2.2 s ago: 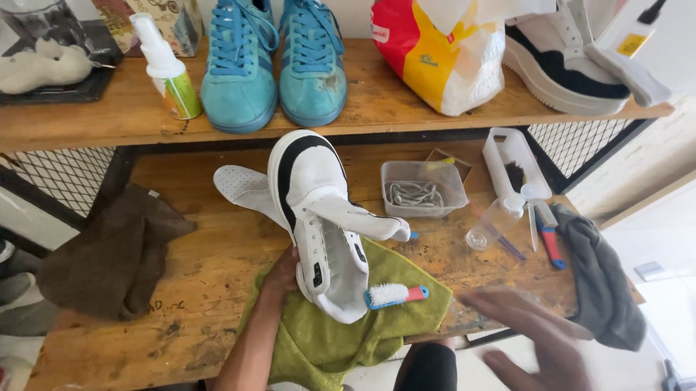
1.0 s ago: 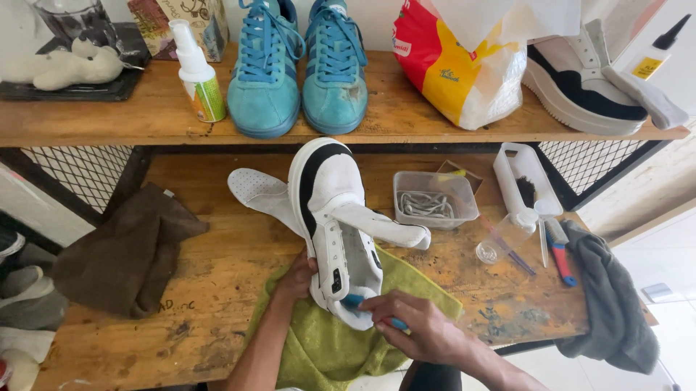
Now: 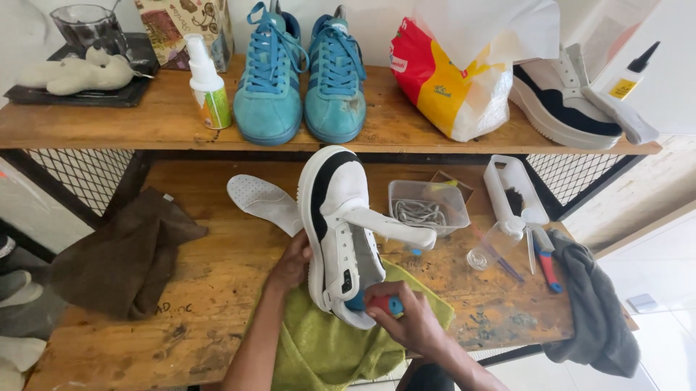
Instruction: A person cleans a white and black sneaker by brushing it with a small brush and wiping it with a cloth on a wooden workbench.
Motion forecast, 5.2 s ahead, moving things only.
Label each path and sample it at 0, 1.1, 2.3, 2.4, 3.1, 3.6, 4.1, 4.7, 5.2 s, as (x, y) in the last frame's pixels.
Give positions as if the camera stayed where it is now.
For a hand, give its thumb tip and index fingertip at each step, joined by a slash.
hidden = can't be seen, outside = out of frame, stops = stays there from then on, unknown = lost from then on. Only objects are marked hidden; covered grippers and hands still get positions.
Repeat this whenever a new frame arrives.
white and black sneaker: (341, 234) (343, 229) (351, 226) (350, 225) stops
blue and red scrub brush: (375, 304) (365, 302) (407, 316) (396, 309) (414, 328) (403, 330) (399, 331) (415, 340) (406, 322)
left hand: (314, 252)/(327, 224) (334, 276)/(302, 209) (352, 280)/(316, 231) (353, 280)/(317, 231) (346, 284)/(320, 228) stops
right hand: (367, 310)/(374, 296) (365, 312)/(375, 302) (408, 322)/(412, 328) (401, 318)/(403, 320) (416, 328)/(414, 337) (407, 336)/(401, 332) (406, 338)/(409, 346) (425, 347)/(414, 340) (409, 329)/(406, 329)

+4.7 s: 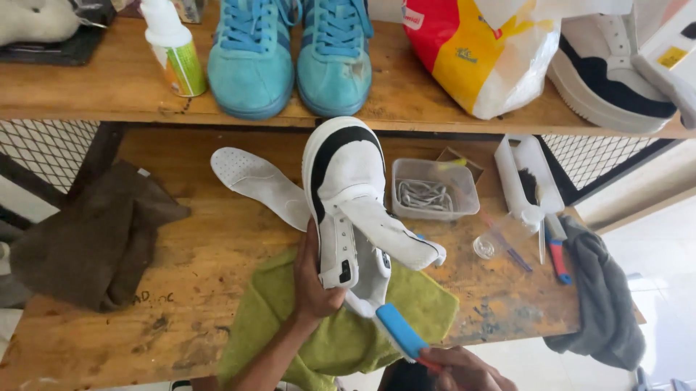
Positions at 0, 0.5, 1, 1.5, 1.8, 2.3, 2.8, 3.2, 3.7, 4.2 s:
blue and red scrub brush: (424, 354) (413, 331) (416, 335) (411, 335) (392, 322) (395, 326) (395, 316) (391, 333) (393, 325) (405, 294)
left hand: (346, 276)/(315, 213) (345, 279)/(316, 214) (343, 276)/(314, 216) (346, 278)/(317, 215) (346, 283)/(317, 215) (345, 281)/(316, 215) (346, 284)/(316, 217) (346, 276)/(317, 214) (347, 276)/(317, 216) (360, 289)/(312, 215)
right hand: (435, 362)/(421, 348) (415, 336)/(411, 336) (412, 340)/(410, 344) (407, 339)/(407, 344) (405, 336)/(407, 342) (409, 343)/(408, 345) (407, 327)/(401, 324) (399, 331)/(390, 326) (399, 342)/(397, 338) (419, 312)/(407, 289)

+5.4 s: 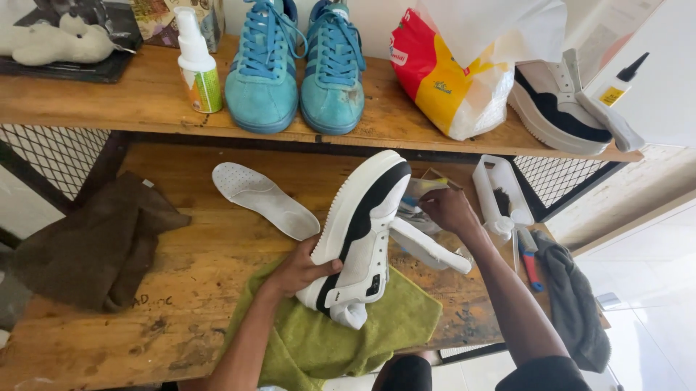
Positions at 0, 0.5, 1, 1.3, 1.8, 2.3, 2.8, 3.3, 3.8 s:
white and black sneaker: (357, 239) (342, 243) (348, 246) (347, 247) (352, 250) (335, 263) (331, 277) (336, 278) (334, 272)
blue and red scrub brush: (424, 206) (465, 229) (374, 313) (375, 303) (373, 309) (364, 315) (356, 330) (360, 328) (362, 324)
left hand: (341, 264)/(346, 242) (344, 244)/(337, 238) (349, 233)/(344, 236) (350, 235)/(345, 239) (353, 237)/(349, 245) (337, 243)/(332, 258) (330, 268)/(300, 250) (337, 317)/(328, 261) (335, 316)/(327, 260)
right hand: (422, 205)/(419, 199) (477, 238)/(460, 235) (368, 315)/(364, 297) (375, 307)/(364, 293) (370, 318)/(362, 299) (366, 327)/(355, 308) (360, 333)/(349, 319) (353, 341)/(347, 318) (357, 340)/(348, 320)

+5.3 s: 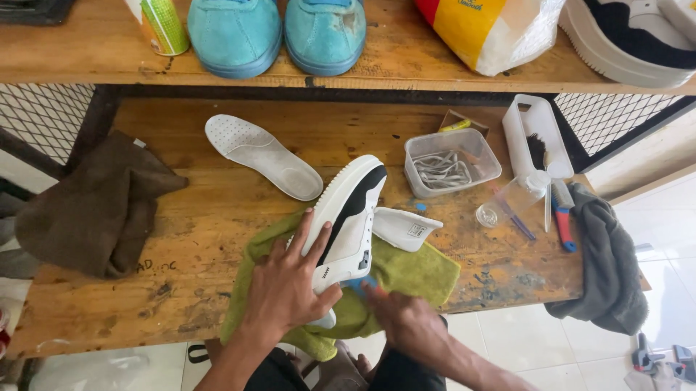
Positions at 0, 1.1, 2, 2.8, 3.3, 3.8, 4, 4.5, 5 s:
blue and red scrub brush: (374, 291) (359, 300) (432, 286) (453, 177) (459, 175) (462, 184) (466, 181) (446, 172) (443, 171)
right hand: (369, 320)/(357, 297) (364, 317)/(349, 292) (439, 290)/(428, 289) (456, 180)/(444, 178) (471, 179)/(458, 176) (466, 189)/(461, 187) (467, 188)/(466, 180) (453, 172)/(445, 174) (449, 174)/(443, 171)

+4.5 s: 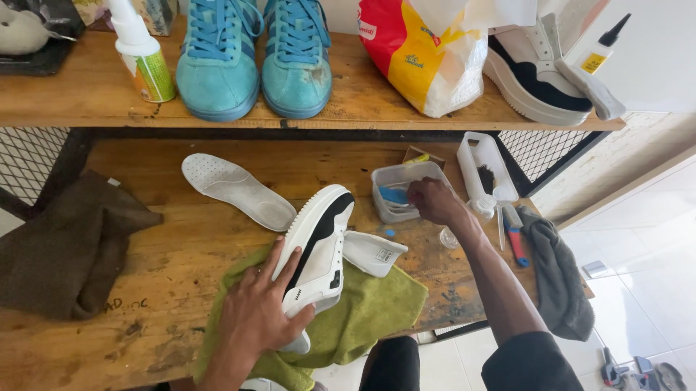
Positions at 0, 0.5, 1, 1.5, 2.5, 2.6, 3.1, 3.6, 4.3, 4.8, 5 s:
blue and red scrub brush: (409, 199) (407, 198) (421, 179) (432, 178) (422, 209) (421, 209) (342, 316) (327, 313) (350, 314) stops
right hand: (415, 198)/(409, 200) (412, 200)/(407, 198) (422, 174)/(419, 179) (448, 185)/(435, 180) (438, 208)/(427, 203) (437, 214)/(426, 213) (353, 329)/(341, 319) (332, 335)/(329, 329) (356, 328)/(345, 323) (349, 320)/(340, 309) (352, 315)/(343, 305)

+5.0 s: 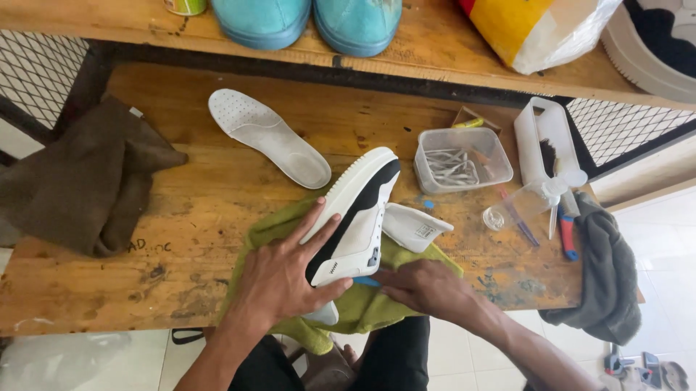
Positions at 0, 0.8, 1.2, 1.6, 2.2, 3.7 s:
blue and red scrub brush: (380, 285) (368, 283) (362, 282) (389, 280) (372, 285) (384, 278)
right hand: (382, 290)/(371, 277) (356, 296)/(352, 288) (366, 289)/(367, 283) (385, 289)/(372, 270) (362, 297)/(353, 281) (371, 298)/(354, 278)

